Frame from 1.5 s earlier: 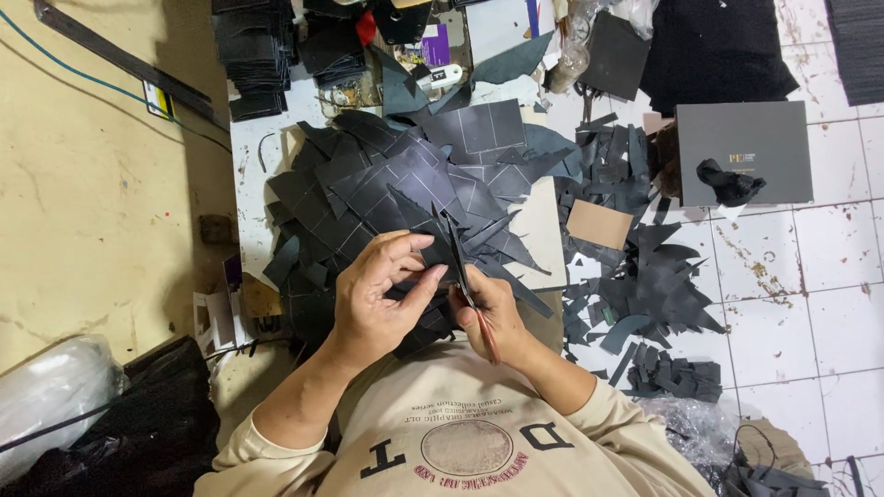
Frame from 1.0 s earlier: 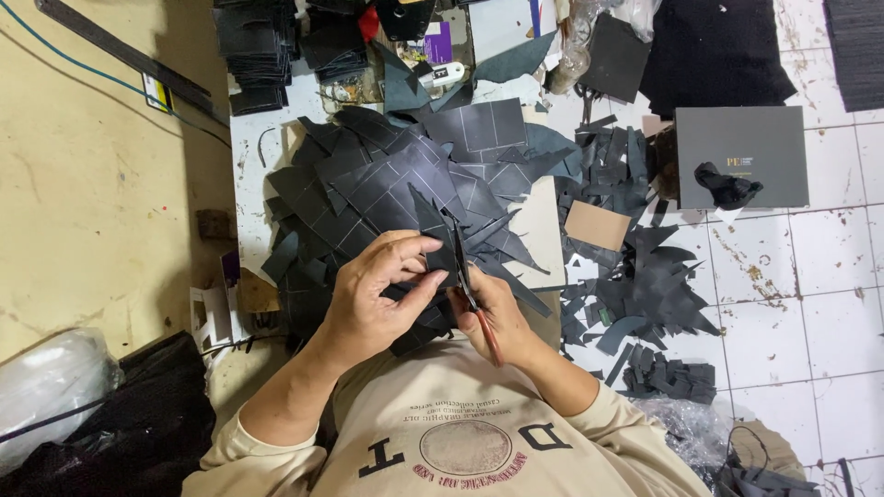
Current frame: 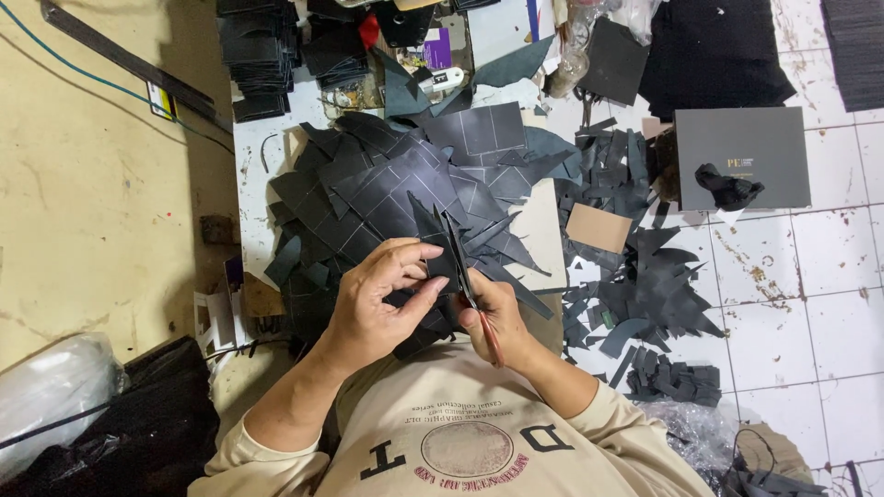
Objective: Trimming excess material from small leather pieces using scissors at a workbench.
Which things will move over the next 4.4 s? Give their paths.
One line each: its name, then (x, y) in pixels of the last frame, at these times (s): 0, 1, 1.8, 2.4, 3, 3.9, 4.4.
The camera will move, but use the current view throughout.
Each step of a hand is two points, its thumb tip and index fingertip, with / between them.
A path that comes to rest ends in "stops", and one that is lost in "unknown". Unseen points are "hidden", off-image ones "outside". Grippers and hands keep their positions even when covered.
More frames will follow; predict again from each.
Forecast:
small black leather piece: (439, 251) (427, 261) (409, 283) (416, 286) (448, 259) (448, 268) (449, 271)
left hand: (439, 281)/(439, 250) (409, 271)/(426, 261) (409, 284)/(436, 279) (416, 288)/(442, 279) (447, 272)/(446, 244) (450, 278)/(449, 246) (450, 280)/(453, 250)
right hand: (464, 313)/(447, 304) (482, 319)/(444, 296) (464, 325)/(440, 296) (465, 329)/(448, 304) (474, 324)/(454, 313) (470, 329)/(451, 314) (476, 330)/(456, 315)

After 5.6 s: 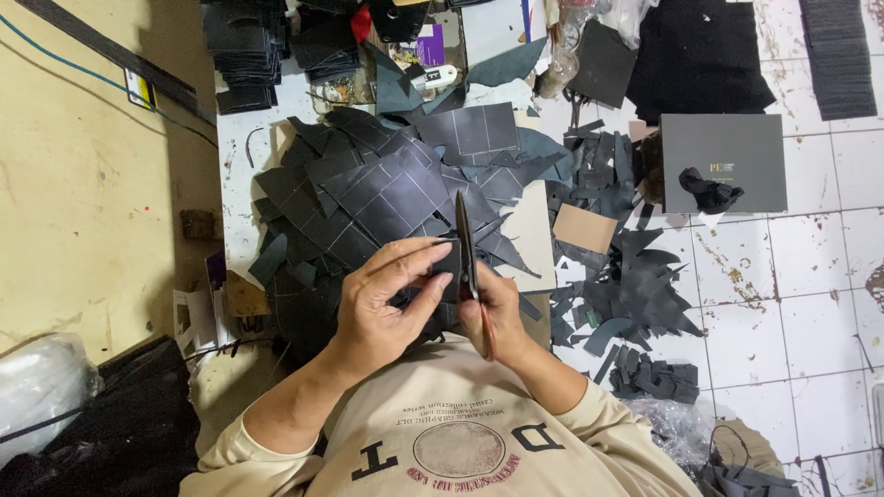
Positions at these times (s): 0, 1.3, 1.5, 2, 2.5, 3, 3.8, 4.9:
small black leather piece: (445, 268) (416, 247) (427, 251) (434, 255) (436, 257) (434, 258) (445, 263) (445, 264)
left hand: (446, 277)/(451, 243) (417, 254)/(415, 227) (425, 258)/(424, 233) (432, 263)/(434, 238) (434, 263)/(436, 241) (433, 265)/(436, 244) (441, 269)/(448, 252) (440, 269)/(449, 252)
right hand: (459, 294)/(445, 290) (463, 287)/(440, 281) (454, 302)/(431, 293) (457, 300)/(439, 293) (463, 310)/(438, 292) (468, 319)/(448, 308) (468, 312)/(451, 300) (468, 308)/(450, 306)

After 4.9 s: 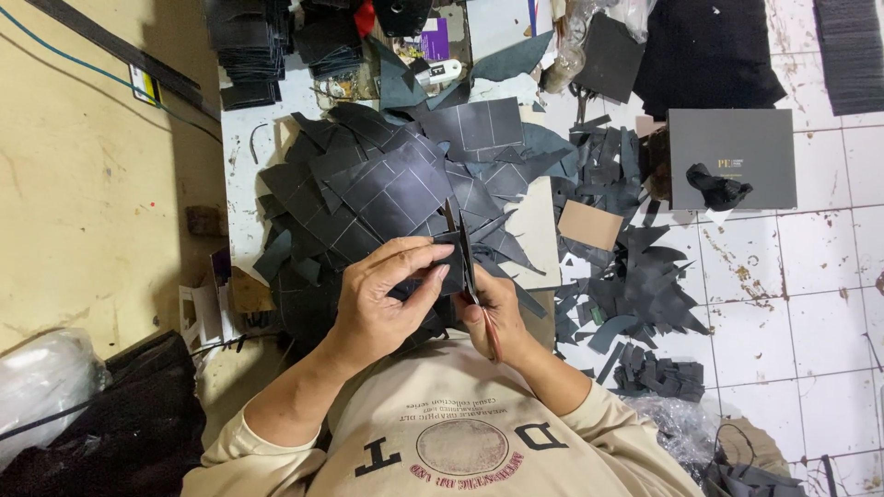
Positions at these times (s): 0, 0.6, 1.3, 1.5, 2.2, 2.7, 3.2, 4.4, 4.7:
red-handled scissors: (471, 287) (472, 281) (501, 246) (509, 240) (519, 242) (505, 235) (512, 227) (450, 287) (454, 282)
small black leather piece: (447, 264) (449, 267) (348, 203) (247, 113) (242, 96) stops
large black leather piece with white lines: (392, 185) (392, 185) (392, 185) (392, 185) (394, 186) (386, 227) (407, 232) (359, 210) (371, 206)
left hand: (443, 268)/(452, 251) (444, 271)/(452, 250) (337, 209)/(333, 198) (228, 119)/(228, 118) (393, 213)/(365, 162) (391, 238)/(393, 221) (372, 225)/(363, 168) (403, 219)/(396, 202) (402, 220)/(393, 205)
right hand: (470, 307)/(453, 305) (469, 303)/(454, 302) (469, 248)/(466, 250) (488, 245)/(479, 246) (501, 247)/(490, 239) (484, 239)/(481, 212) (482, 233)/(483, 228) (443, 309)/(421, 273) (450, 304)/(428, 275)

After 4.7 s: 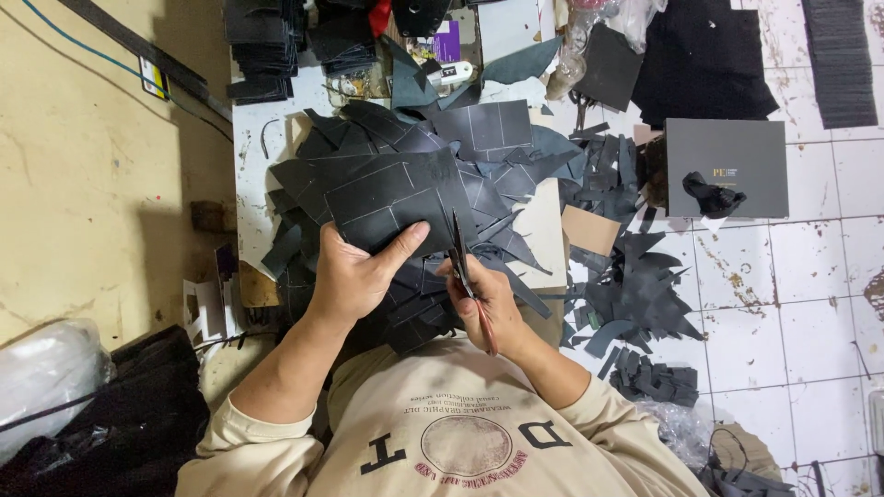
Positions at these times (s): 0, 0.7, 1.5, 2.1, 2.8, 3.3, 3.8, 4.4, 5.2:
large black leather piece with white lines: (398, 202) (409, 212) (411, 226) (415, 235) (420, 238) (423, 216) (429, 220) (446, 227) (440, 204)
left hand: (419, 218)/(409, 203) (436, 235)/(429, 212) (444, 251)/(435, 231) (445, 260)/(442, 242) (449, 262)/(447, 242) (413, 242)/(420, 227) (421, 239)/(409, 244) (422, 229)/(412, 242) (418, 212)/(420, 213)
right hand: (463, 303)/(438, 274) (465, 303)/(441, 285) (469, 300)/(457, 297) (470, 294)/(458, 293) (474, 293)/(462, 294) (471, 318)/(446, 295) (474, 316)/(446, 293) (474, 310)/(443, 298) (507, 310)/(473, 252)

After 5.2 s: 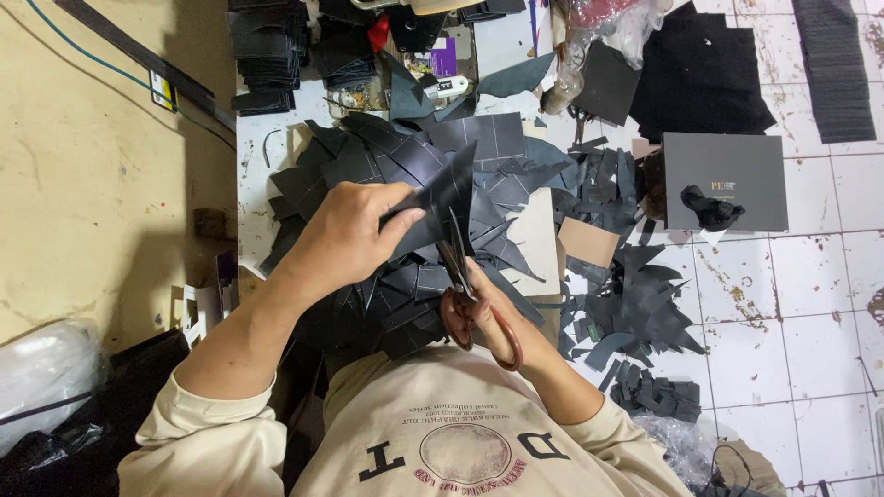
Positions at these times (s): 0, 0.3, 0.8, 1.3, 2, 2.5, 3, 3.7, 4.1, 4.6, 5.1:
large black leather piece with white lines: (435, 204) (437, 206) (432, 214) (434, 218) (434, 215) (440, 226) (436, 221) (439, 239) (442, 252) (444, 267) (442, 268)
left hand: (414, 213)/(417, 214) (416, 210)/(417, 204) (417, 223)/(415, 229) (423, 225)/(424, 235) (425, 225)/(425, 232) (429, 233)/(426, 243) (424, 218)/(411, 238) (424, 237)/(422, 251) (433, 246)/(425, 260) (452, 256)/(447, 268) (446, 259)/(437, 268)
right hand: (502, 312)/(470, 255) (470, 303)/(421, 273) (462, 299)/(435, 291) (463, 301)/(446, 300) (461, 314)/(448, 299) (463, 302)/(450, 298) (459, 314)/(448, 297) (458, 310)/(451, 303) (467, 294)/(461, 301) (472, 302)/(469, 301) (470, 307)/(465, 304)

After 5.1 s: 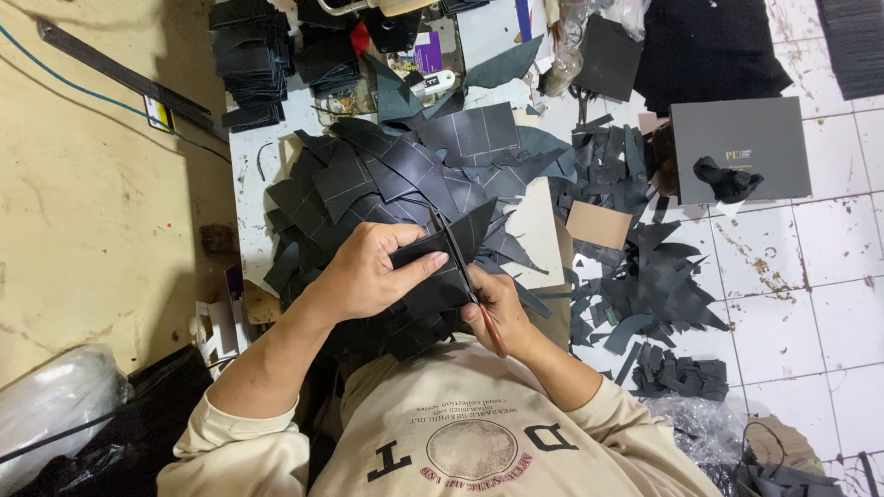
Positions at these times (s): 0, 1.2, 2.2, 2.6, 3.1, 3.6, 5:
red-handled scissors: (466, 280) (473, 261) (463, 287) stops
large black leather piece with white lines: (432, 268) (419, 277) (402, 248) (406, 250) (405, 249) (407, 250) (414, 250)
left hand: (436, 259)/(428, 268) (441, 267)/(431, 271) (415, 239)/(424, 199) (415, 239)/(427, 205) (417, 242)/(428, 206) (415, 241)/(428, 205) (423, 250)/(427, 210)
right hand: (464, 305)/(463, 301) (470, 273)/(447, 270) (460, 310)/(439, 287) (469, 313)/(442, 289) (464, 313)/(439, 286) (463, 306)/(439, 284) (464, 299)/(443, 283)

